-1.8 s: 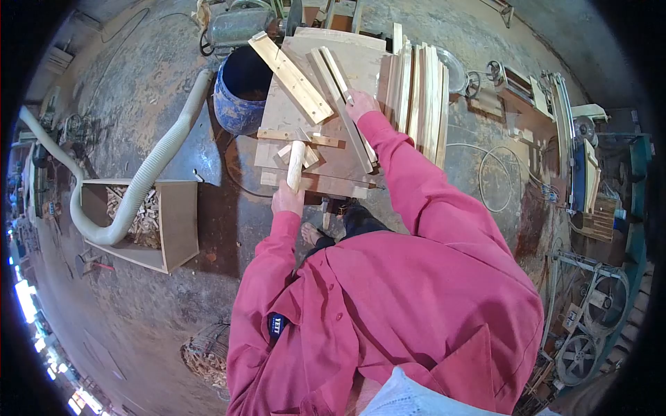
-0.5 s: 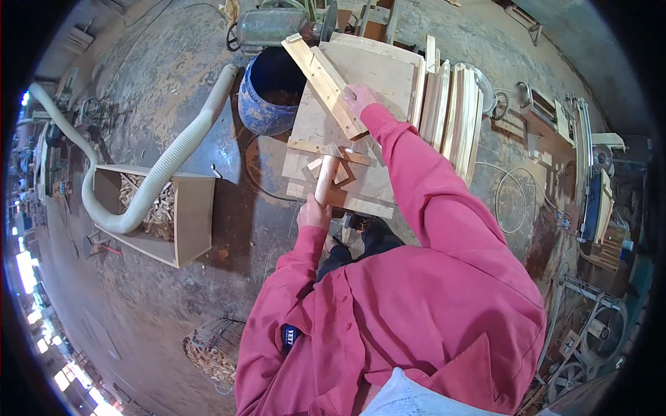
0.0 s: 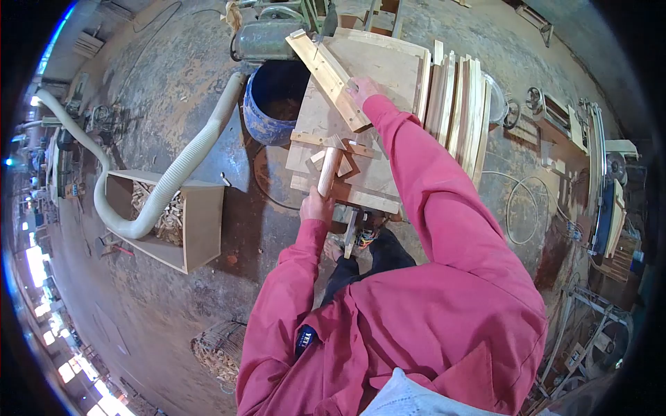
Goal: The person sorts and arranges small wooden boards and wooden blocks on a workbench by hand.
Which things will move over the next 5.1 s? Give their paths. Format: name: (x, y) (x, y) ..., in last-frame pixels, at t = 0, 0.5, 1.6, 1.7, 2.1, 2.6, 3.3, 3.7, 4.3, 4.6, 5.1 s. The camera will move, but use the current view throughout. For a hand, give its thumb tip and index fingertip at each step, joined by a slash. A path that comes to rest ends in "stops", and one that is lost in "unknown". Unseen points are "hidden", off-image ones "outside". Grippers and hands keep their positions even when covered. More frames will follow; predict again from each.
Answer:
plywood saw sled with angled fence and handle: (353, 119) (352, 127) (355, 121) (355, 118) (353, 124) (347, 140) (354, 119) (355, 121) (347, 141) (348, 135) (355, 114)
thin wooden strip: (355, 96) (360, 100) (350, 89) (350, 85) (357, 88) (339, 99) (346, 81) (355, 81) (335, 95) (335, 88) (346, 74)
left hand: (330, 197)/(318, 194) (328, 205)/(316, 203) (330, 201)/(317, 199) (331, 197)/(319, 195) (329, 202)/(316, 201) (326, 224)/(313, 221) (330, 199)/(318, 198) (331, 199)/(317, 198) (325, 226)/(313, 223) (326, 220)/(314, 217) (333, 192)/(319, 192)
right hand: (346, 90)/(351, 80) (359, 104)/(363, 94) (342, 79)/(342, 77) (344, 77)/(343, 75) (357, 89)/(362, 79) (338, 98)/(340, 95) (340, 74)/(340, 71) (355, 79)/(359, 74) (333, 94)/(334, 90) (334, 87)/(336, 83) (343, 66)/(344, 66)

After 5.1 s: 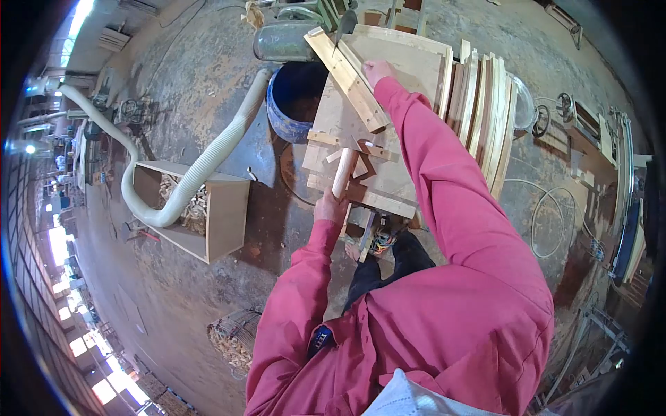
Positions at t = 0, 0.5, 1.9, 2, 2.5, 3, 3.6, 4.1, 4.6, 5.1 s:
plywood saw sled with angled fence and handle: (373, 118) (366, 137) (375, 119) (374, 125) (365, 144) (368, 136) (372, 122) (363, 141) (361, 148) (367, 127)
thin wooden strip: (364, 75) (360, 98) (365, 71) (365, 73) (343, 89) (341, 75) (357, 64) (347, 85) (331, 75) (339, 58)
left hand: (347, 196)/(334, 196) (339, 216)/(328, 213) (346, 198)/(334, 197) (344, 203)/(332, 201) (339, 229)/(326, 225) (339, 223)/(328, 219) (345, 203)/(333, 200) (338, 227)/(327, 224) (337, 235)/(325, 231) (342, 212)/(331, 210)
right hand: (361, 67)/(362, 67) (365, 106)/(370, 101) (371, 70)/(374, 68) (368, 77)/(373, 70) (347, 94)/(351, 93) (342, 77)/(345, 77) (358, 62)/(365, 61) (352, 90)/(354, 89) (331, 77)/(338, 77) (336, 58)/(342, 60)

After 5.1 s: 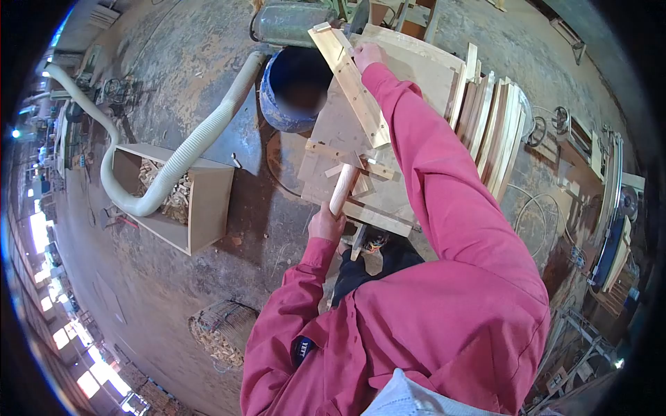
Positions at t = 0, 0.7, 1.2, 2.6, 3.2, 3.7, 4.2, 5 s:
plywood saw sled with angled fence and handle: (375, 127) (382, 129) (363, 151) hidden (369, 154) (374, 144) (385, 119) (371, 149)
thin wooden strip: (351, 50) (362, 58) hidden hidden hidden hidden hidden hidden
thin wooden strip: (458, 99) hidden hidden (396, 130) (376, 122) (378, 113) (384, 89) (372, 103)
left hand: (342, 215)/(330, 212) (344, 216)/(331, 208) (334, 236)/(323, 227) unknown
right hand: (348, 50)/(353, 52) (359, 66)/(364, 61) (196, 180)/(189, 155) (395, 146)/(401, 129) (373, 130)/(375, 118) (373, 116)/(378, 109) (384, 90)/(385, 87) (367, 104)/(369, 99)

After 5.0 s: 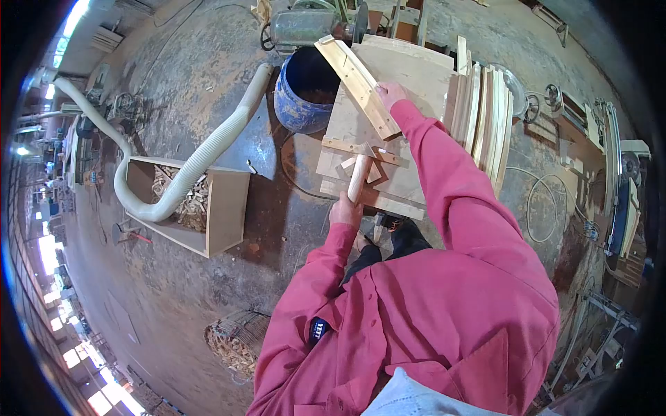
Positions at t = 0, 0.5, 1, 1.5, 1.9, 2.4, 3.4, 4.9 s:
plywood saw sled with angled fence and handle: (384, 125) (388, 111) (391, 108) (384, 125) (385, 119) (390, 99) (383, 122) (383, 122)
thin wooden strip: (380, 90) (381, 76) (392, 76) (380, 92) (376, 81) (380, 65) (371, 78) (366, 74)
left hand: (361, 204)/(347, 200) (363, 186)/(351, 184) (364, 180)/(352, 178) (360, 203)/(347, 200) (362, 199)/(349, 195) (366, 174)/(354, 171) (361, 202)/(348, 199) (360, 205)/(347, 200)
right hand: (376, 87)/(377, 85) (377, 74)/(378, 72) (393, 74)/(398, 71) (378, 89)/(379, 88) (373, 78)/(373, 77) (378, 59)/(380, 59) (370, 78)/(369, 76) (365, 73)/(367, 72)

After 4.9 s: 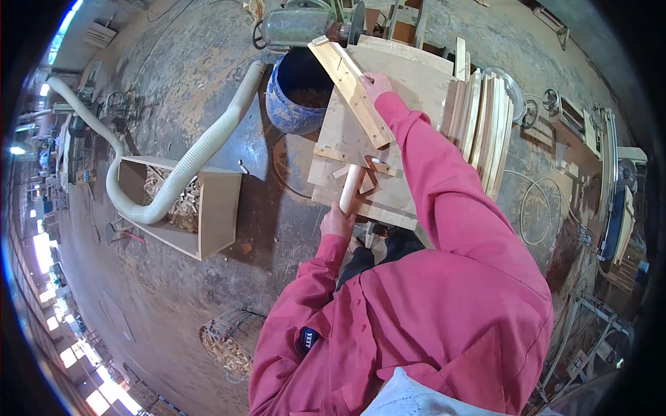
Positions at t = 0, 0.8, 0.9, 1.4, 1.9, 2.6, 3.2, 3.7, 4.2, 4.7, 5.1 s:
plywood saw sled with angled fence and handle: (378, 130) (385, 105) (384, 107) (377, 130) (377, 128) (382, 110) (373, 132) (372, 133) (376, 116) (381, 109) (384, 122)
thin wooden strip: (361, 78) (373, 60) (375, 63) (362, 79) (353, 65) (370, 52) (350, 67) (343, 57) (348, 45) (366, 47) (360, 60)
left hand: (352, 215)/(339, 210) (360, 184)/(348, 182) (359, 186)/(347, 184) (352, 213)/(340, 209) (352, 212)/(340, 210) (358, 189)/(346, 186) (351, 216)/(339, 213) (350, 218)/(338, 215) (355, 199)/(344, 199) (358, 192)/(346, 190) (354, 208)/(342, 202)
right hand: (360, 78)/(362, 76) (373, 53)/(374, 54) (379, 56)/(380, 57) (367, 83)/(369, 83) (351, 67)/(354, 68) (371, 50)/(378, 52) (350, 68)/(353, 68) (343, 59)/(347, 59) (349, 50)/(353, 49) (362, 52)/(365, 49) (358, 61)/(367, 61)

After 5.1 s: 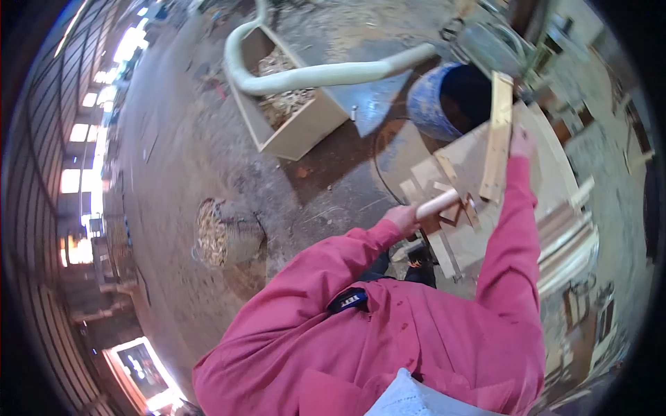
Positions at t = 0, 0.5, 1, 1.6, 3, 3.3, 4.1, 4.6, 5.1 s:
plywood saw sled with angled fence and handle: (496, 187) (475, 197) (478, 201) (482, 204) (474, 198) (476, 196) (480, 194) (505, 180) (497, 188)
thin wooden strip: hidden hidden (514, 250) (529, 256) (501, 197) (495, 189) (498, 180) (521, 166) (518, 174)
left hand: (419, 225)/(414, 214) (404, 233)/(400, 220) (406, 235)/(401, 222) (406, 234)/(401, 221) (405, 235)/(399, 222) (404, 234)/(399, 222) (409, 230)/(403, 219) (438, 212)/(430, 202) (426, 219)/(420, 210)
right hand: (516, 124)/(521, 130) (352, 110)/(356, 96) (482, 251)/(502, 250) (498, 259)/(523, 258) (494, 217)/(509, 203) (493, 199)/(503, 190) (496, 180)/(503, 179) (518, 164)/(524, 163) (518, 176)/(522, 171)

